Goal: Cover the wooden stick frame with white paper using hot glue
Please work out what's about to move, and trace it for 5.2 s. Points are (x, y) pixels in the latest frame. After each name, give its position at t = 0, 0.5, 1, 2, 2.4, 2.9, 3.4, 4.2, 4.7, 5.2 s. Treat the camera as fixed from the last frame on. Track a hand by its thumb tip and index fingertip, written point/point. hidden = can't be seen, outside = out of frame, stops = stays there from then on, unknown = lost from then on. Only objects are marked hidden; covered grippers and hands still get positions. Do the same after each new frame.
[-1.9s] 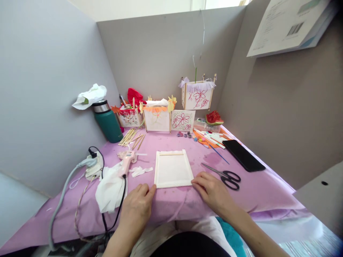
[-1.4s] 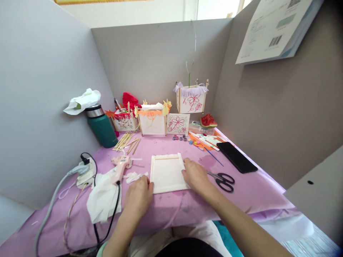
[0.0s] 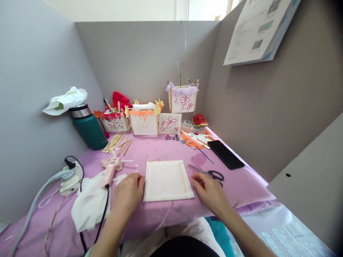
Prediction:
wooden stick frame with white paper: (167, 181) (166, 186) (162, 185) (161, 179) (161, 178) (161, 178) (161, 177) (161, 175) stops
left hand: (140, 176)/(139, 180) (143, 179)/(142, 176) (145, 170)/(144, 169) (141, 204)/(141, 197) (141, 205)/(147, 201) (141, 202)/(146, 201) (142, 199)/(145, 198) (145, 197)/(147, 194) (143, 195)/(146, 194) (144, 192)/(146, 193)
right hand: (195, 180)/(192, 180) (184, 188)/(180, 185) (184, 171)/(185, 174) (190, 198)/(186, 195) (186, 194)/(183, 196) (187, 194)/(184, 198) (186, 191)/(183, 195) (185, 190)/(183, 190) (182, 187)/(182, 191) (181, 186)/(179, 189)

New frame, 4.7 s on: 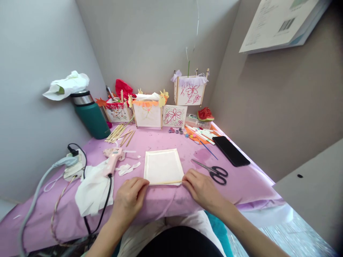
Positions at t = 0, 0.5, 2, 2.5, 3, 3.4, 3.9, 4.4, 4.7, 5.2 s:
left hand: (145, 186)/(149, 185) (146, 183)/(148, 184) (181, 180)/(186, 178) (177, 179)/(185, 177) (178, 180)/(185, 178) (183, 180)/(187, 179) (183, 179)/(187, 178) (181, 180)/(187, 178) (181, 182)/(183, 185) (176, 183)/(180, 184)
right hand: (185, 180)/(185, 185) (184, 179)/(182, 182) (174, 148)/(175, 145) stops

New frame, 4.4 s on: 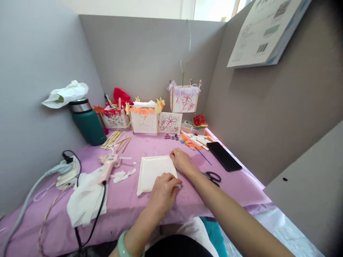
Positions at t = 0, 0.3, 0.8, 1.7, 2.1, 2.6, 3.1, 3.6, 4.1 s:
left hand: (176, 186)/(182, 183) (176, 188)/(178, 191) (171, 189)/(175, 190) (173, 187)/(176, 188) (173, 186)/(177, 188) (178, 187)/(178, 190) stops

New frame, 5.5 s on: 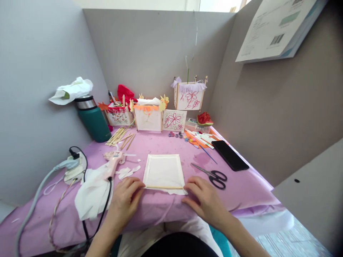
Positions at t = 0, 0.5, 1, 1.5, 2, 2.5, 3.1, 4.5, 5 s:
pink hot glue gun: (114, 161) (114, 161) (114, 161) (114, 161) (114, 161) (115, 160) (122, 157) (166, 195) (164, 195)
left hand: (142, 187)/(145, 187) (146, 190)/(150, 188) (151, 188)/(155, 189) (145, 191)/(147, 190) (146, 182)/(147, 186) (117, 163)/(111, 163) (124, 166)/(112, 158) (144, 202)/(149, 195) (144, 202)/(149, 196)
right hand: (185, 198)/(185, 190) (185, 194)/(183, 190) (183, 190)/(180, 195) (188, 199)/(187, 191) (186, 186)/(188, 189) (189, 179)/(189, 184) (189, 204)/(185, 205) (159, 201)/(157, 215) (157, 200)/(157, 216)

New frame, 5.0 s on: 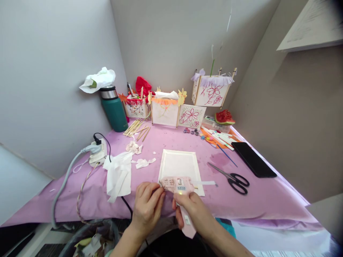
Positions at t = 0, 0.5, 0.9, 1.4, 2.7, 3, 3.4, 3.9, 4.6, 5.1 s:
pink hot glue gun: (182, 191) (186, 192) (191, 193) (201, 196) (232, 207) (233, 208) (233, 213) (188, 170) (132, 152) (132, 151)
left hand: (160, 194)/(165, 189) (160, 193)/(166, 189) (160, 193)/(166, 188) (160, 193)/(166, 188) (160, 192)/(165, 188) (161, 192)/(165, 188) (160, 192)/(165, 188) (192, 213)/(188, 195) (129, 160)/(123, 157) (164, 190)/(164, 189)
right hand: (174, 195)/(173, 210) (179, 194)/(179, 209) (183, 195)/(183, 213) (192, 197)/(193, 217) (225, 206)/(223, 227) (226, 207)/(225, 228) (225, 212)/(227, 237) (188, 167)/(175, 177) (225, 195)/(221, 196) (205, 196)/(202, 195)

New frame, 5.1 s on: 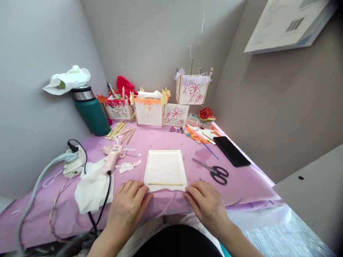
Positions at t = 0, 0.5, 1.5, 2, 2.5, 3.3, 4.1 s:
left hand: (149, 193)/(150, 191) (155, 186)/(157, 180) (155, 184)/(159, 184) (158, 179)/(158, 182) (158, 180)/(159, 182) (146, 181)/(145, 185) (156, 191)/(163, 184)
right hand: (190, 193)/(187, 192) (185, 190)/(185, 187) (186, 182)/(183, 184) (186, 178)/(183, 181) (168, 189)/(162, 185) (168, 187)/(162, 185) (166, 186)/(163, 185)

